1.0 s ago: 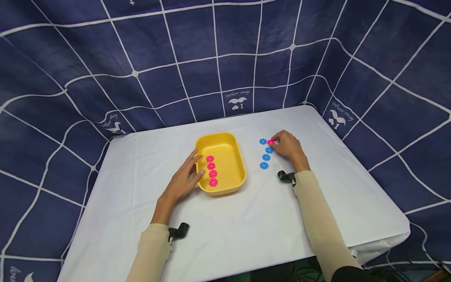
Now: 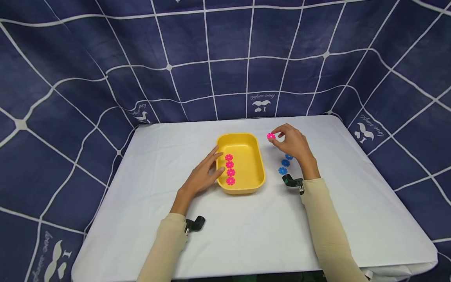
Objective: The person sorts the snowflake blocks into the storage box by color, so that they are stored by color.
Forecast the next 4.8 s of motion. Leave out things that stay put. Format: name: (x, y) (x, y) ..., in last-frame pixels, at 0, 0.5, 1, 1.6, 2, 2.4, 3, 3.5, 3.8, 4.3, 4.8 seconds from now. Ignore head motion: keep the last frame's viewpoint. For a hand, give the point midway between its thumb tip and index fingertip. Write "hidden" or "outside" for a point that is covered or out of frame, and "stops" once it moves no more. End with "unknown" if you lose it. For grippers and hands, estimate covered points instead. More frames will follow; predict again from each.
pink snowflake block: (271, 136) (254, 134) (234, 135) (230, 144) (228, 149) stops
right hand: (270, 137) (254, 135) (232, 136) (229, 146) (225, 149) (225, 151) (225, 152) (225, 146) (227, 140) (230, 131) (239, 133)

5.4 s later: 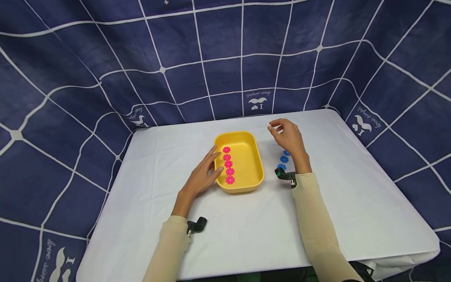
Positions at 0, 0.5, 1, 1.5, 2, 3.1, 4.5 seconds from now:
blue snowflake block: (281, 144) (281, 144) (281, 142) (281, 143) (281, 141) (261, 131) (235, 139)
right hand: (269, 125) (283, 133) (282, 143) (282, 144) (281, 142) (260, 132) (232, 140)

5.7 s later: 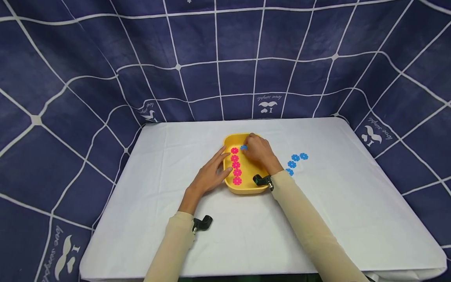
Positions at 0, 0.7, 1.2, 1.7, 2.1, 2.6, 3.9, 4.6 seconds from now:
right hand: (241, 148) (243, 150) (241, 146) (241, 143) (240, 140) (252, 134) (305, 134) (307, 155)

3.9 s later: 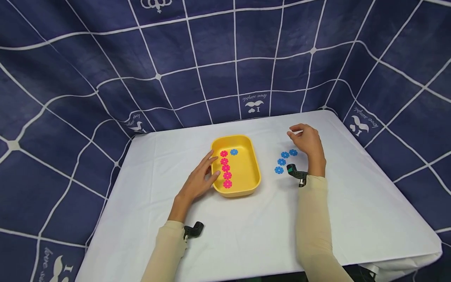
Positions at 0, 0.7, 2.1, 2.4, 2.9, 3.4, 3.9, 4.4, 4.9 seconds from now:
blue snowflake block: (293, 152) (293, 152) (277, 136) (263, 135) (243, 139) (234, 143) (229, 148) (230, 152) (230, 158)
right hand: (290, 131) (295, 152) (276, 137) (262, 136) (241, 139) (231, 145) (227, 150) (228, 154) (228, 159)

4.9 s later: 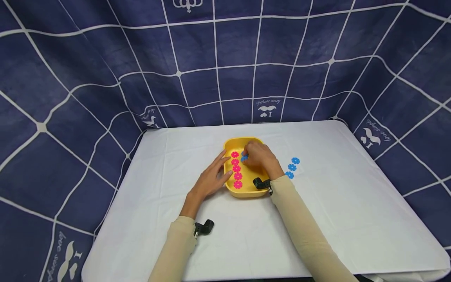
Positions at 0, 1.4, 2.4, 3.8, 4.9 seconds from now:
right hand: (241, 160) (241, 159) (250, 147) (299, 142) (296, 159)

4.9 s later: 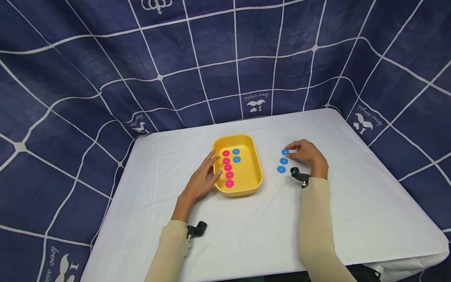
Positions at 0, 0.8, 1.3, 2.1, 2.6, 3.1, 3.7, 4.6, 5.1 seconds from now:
blue snowflake block: (285, 152) (282, 141) (274, 136) (245, 141) (234, 146) (231, 152) (231, 162) (232, 165) (234, 167)
right hand: (286, 154) (283, 143) (275, 137) (243, 143) (233, 148) (229, 153) (230, 163) stops

